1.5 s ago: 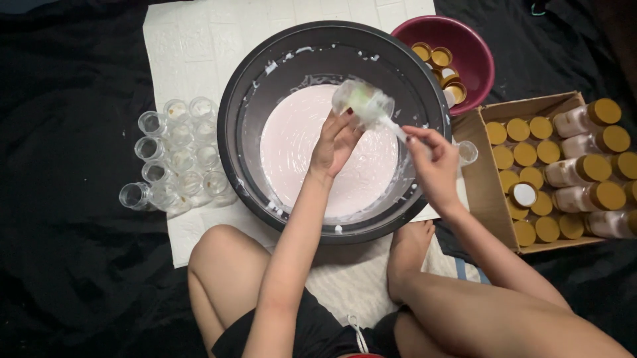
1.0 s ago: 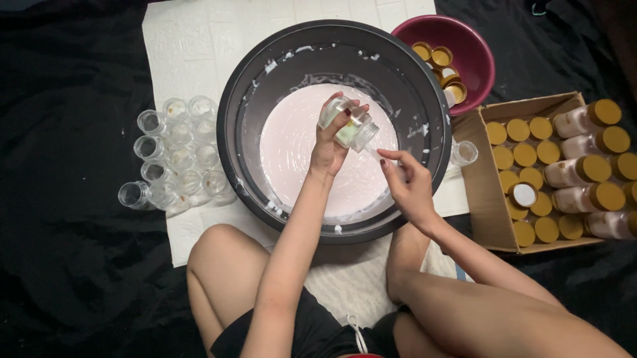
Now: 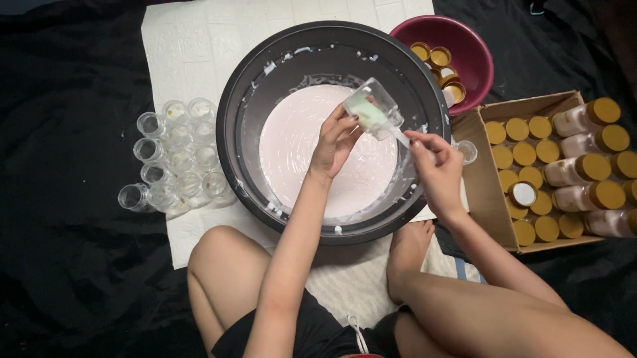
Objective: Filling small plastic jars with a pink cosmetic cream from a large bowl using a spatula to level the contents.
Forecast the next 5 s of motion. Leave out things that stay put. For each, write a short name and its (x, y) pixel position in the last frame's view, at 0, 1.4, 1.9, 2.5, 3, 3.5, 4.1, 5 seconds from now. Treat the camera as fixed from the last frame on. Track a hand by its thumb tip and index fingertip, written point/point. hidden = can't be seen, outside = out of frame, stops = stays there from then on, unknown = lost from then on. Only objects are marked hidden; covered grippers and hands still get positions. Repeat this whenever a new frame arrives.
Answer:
green-tipped spatula with clear handle: (395, 131) (374, 149) (376, 142) (393, 168) (410, 167) (414, 170) (406, 165) (393, 168)
clear plastic jar: (373, 108) (318, 114) (316, 115) (308, 112) (306, 105) (299, 110) (119, 138) (144, 156)
left hand: (358, 117)/(359, 96) (304, 97)/(320, 93) (301, 98)/(309, 92) (295, 107)/(296, 103) (286, 98)/(298, 95) (280, 103)/(293, 99) (128, 142)/(106, 134) (142, 146)/(103, 134)
right hand: (411, 146)/(406, 134) (417, 168)/(392, 162) (410, 158)/(397, 146) (421, 186)/(408, 178) (437, 187)/(425, 178) (436, 189)/(426, 178) (432, 185)/(426, 172) (419, 190)/(411, 175)

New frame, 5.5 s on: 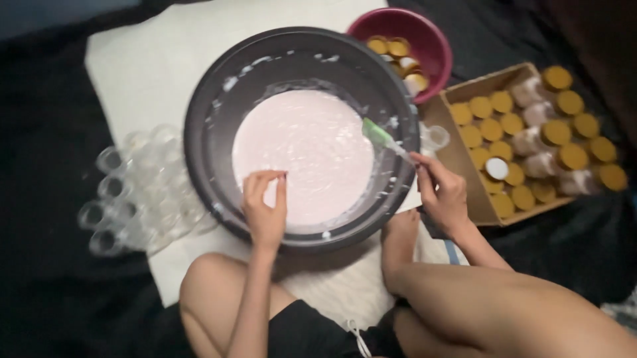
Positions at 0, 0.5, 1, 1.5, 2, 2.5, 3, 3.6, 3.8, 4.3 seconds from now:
green-tipped spatula with clear handle: (394, 146) (459, 143) (424, 144) stops
clear plastic jar of pink cream: (539, 137) (539, 137) (522, 131) (518, 132) (419, 123) (319, 179) (314, 187) (333, 186) (334, 195) (336, 202)
gold screw lid: (556, 132) (556, 132) (539, 124) (532, 125) (431, 119) (324, 175) (315, 173) (339, 176) (341, 179) (348, 187)
left hand: (283, 180)/(286, 177) (341, 186)/(343, 181) (332, 190)/(333, 181) (329, 190)/(331, 181) (354, 198)/(335, 166) (349, 191)/(316, 167) (344, 212)/(329, 184) (352, 207)/(331, 171) (356, 218)/(338, 188) (349, 228)/(347, 202)
right hand: (423, 168)/(411, 156) (480, 151)/(470, 145) (533, 124)/(555, 116) (508, 128)/(537, 118) (405, 132)/(416, 106) (309, 193)/(306, 164) (322, 204)/(317, 191) (327, 194)/(331, 174) (338, 200)/(323, 176) (354, 208)/(329, 200)

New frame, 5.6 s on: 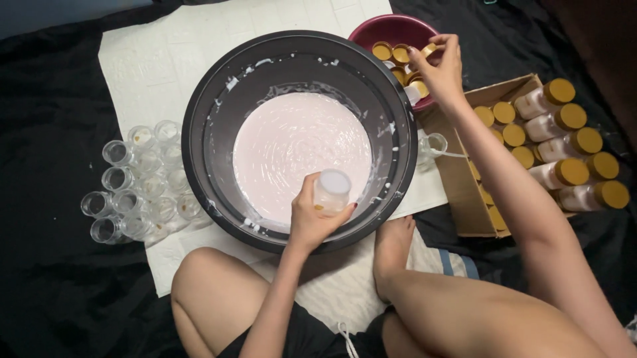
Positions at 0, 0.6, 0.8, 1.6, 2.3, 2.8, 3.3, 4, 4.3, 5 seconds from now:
clear plastic jar of pink cream: (330, 194) (328, 193) (329, 192) (332, 193) (330, 193) (331, 195) (317, 190) (323, 193) (325, 192) (315, 185)
translucent white inner jar seal: (334, 183) (332, 184) (332, 184) (335, 183) (332, 183) (335, 186) (319, 180) (328, 183) (331, 182) (346, 191)
left hand: (350, 207)/(327, 177) (349, 203)/(322, 175) (348, 205)/(323, 176) (352, 205)/(325, 175) (352, 205)/(325, 181) (352, 206)/(327, 181) (344, 194)/(308, 174) (342, 189)/(315, 176) (340, 189)/(316, 176) (339, 191)/(302, 173)
right hand: (413, 53)/(432, 40) (316, 190)/(319, 170) (310, 189)/(325, 174) (313, 184)/(327, 176) (311, 196)/(326, 182) (315, 196)/(335, 182) (327, 198)/(325, 184) (323, 197)/(330, 193) (333, 193)/(339, 196) (351, 201)/(358, 202)

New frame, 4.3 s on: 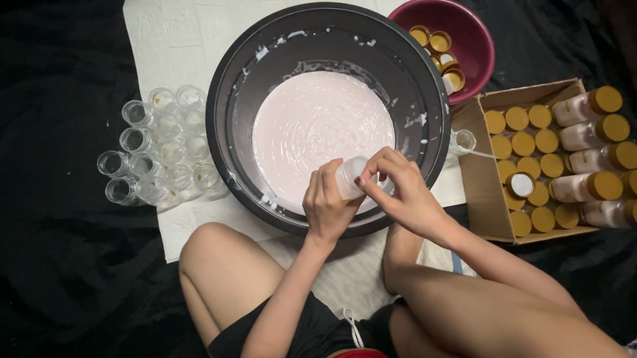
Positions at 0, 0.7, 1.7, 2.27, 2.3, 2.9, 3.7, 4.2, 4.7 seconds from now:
green-tipped spatula with clear handle: (468, 151) (468, 151) (469, 149) (507, 133) (508, 129) (400, 125) (346, 115) (346, 115) (344, 123)
clear plastic jar of pink cream: (349, 180) (339, 171) (331, 174) (333, 165) (336, 166) (293, 87) (311, 110) stops
translucent white inner jar seal: (359, 170) (375, 182) (462, 86) stops
left hand: (365, 178)/(342, 162) (362, 180)/(327, 158) (363, 181)/(319, 158) (353, 181)/(315, 156) (353, 182)/(316, 156) (270, 96)/(275, 68) (301, 109)/(303, 95) (292, 104)/(293, 88) (292, 107)/(296, 95)
right hand: (360, 182)/(365, 185) (378, 192)/(384, 194) (478, 152)/(479, 137) (535, 145)/(528, 133) (539, 141)/(536, 133) (433, 152)/(431, 138) (374, 131)/(349, 122) (363, 128)/(359, 122) (373, 137)/(348, 126)

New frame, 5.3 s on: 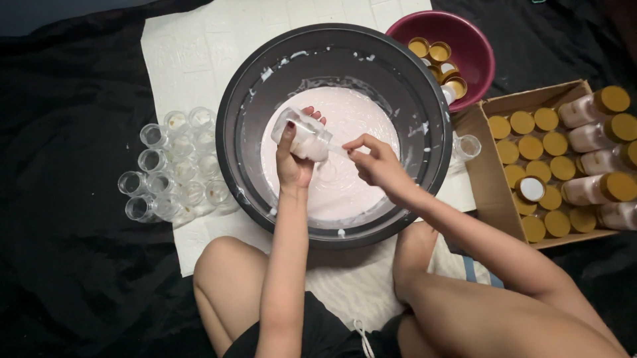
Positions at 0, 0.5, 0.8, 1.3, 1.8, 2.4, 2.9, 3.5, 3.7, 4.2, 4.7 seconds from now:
green-tipped spatula with clear handle: (336, 149) (338, 140) (337, 134) (339, 143) (343, 132) (337, 144) (342, 132) (339, 146) (339, 144) (345, 132) (343, 149)
clear plastic jar of pink cream: (302, 135) (310, 131) (310, 128) (308, 131) (314, 125) (307, 127) (313, 122) (307, 129) (311, 126) (317, 124) (308, 130)
left hand: (290, 125)/(297, 109) (290, 120)/(302, 115) (288, 119)/(297, 104) (292, 123)/(297, 113) (292, 120)/(300, 100) (295, 119)/(296, 111) (298, 116)/(302, 99) (297, 117)/(300, 106) (297, 118)/(299, 111) (301, 113)/(302, 98) (304, 122)/(297, 105)
right hand: (353, 154)/(346, 148) (363, 150)/(341, 144) (356, 144)/(351, 141) (366, 154)/(360, 146) (364, 144)/(353, 140) (363, 160)/(357, 155) (363, 144)/(355, 141) (362, 154)/(356, 150) (366, 161)/(351, 155) (363, 147)/(362, 143) (365, 157)/(357, 152)

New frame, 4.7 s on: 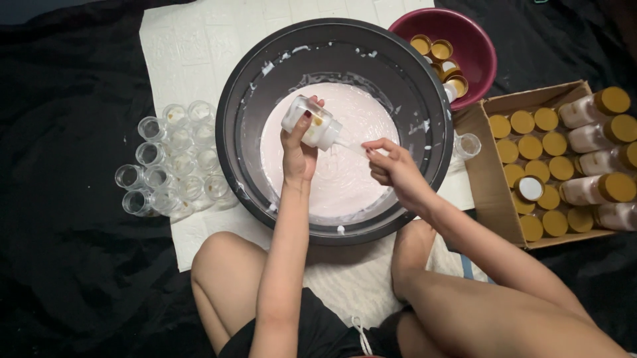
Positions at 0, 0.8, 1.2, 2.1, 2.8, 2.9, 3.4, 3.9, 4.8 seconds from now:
green-tipped spatula with clear handle: (346, 144) (351, 133) (345, 148) (351, 128) (340, 144) (340, 143) (355, 132) (355, 143) (350, 145)
clear plastic jar of pink cream: (312, 123) (321, 120) (315, 124) (321, 120) (311, 118) (313, 119) (324, 119) stops
left hand: (308, 115)/(301, 98) (310, 117)/(313, 96) (309, 118)/(309, 96) (311, 117)/(311, 95) (300, 112)/(301, 104) (302, 111)/(303, 103) (320, 117)/(311, 90) (315, 114)/(303, 95) (322, 116)/(314, 92)
right hand: (368, 153)/(360, 147) (366, 148)/(364, 143) (367, 157)/(357, 150) (373, 143)/(363, 135) (378, 162)/(359, 149) (375, 158)/(352, 150) (375, 149)/(359, 134) (379, 155)/(367, 142) (369, 158)/(354, 144)

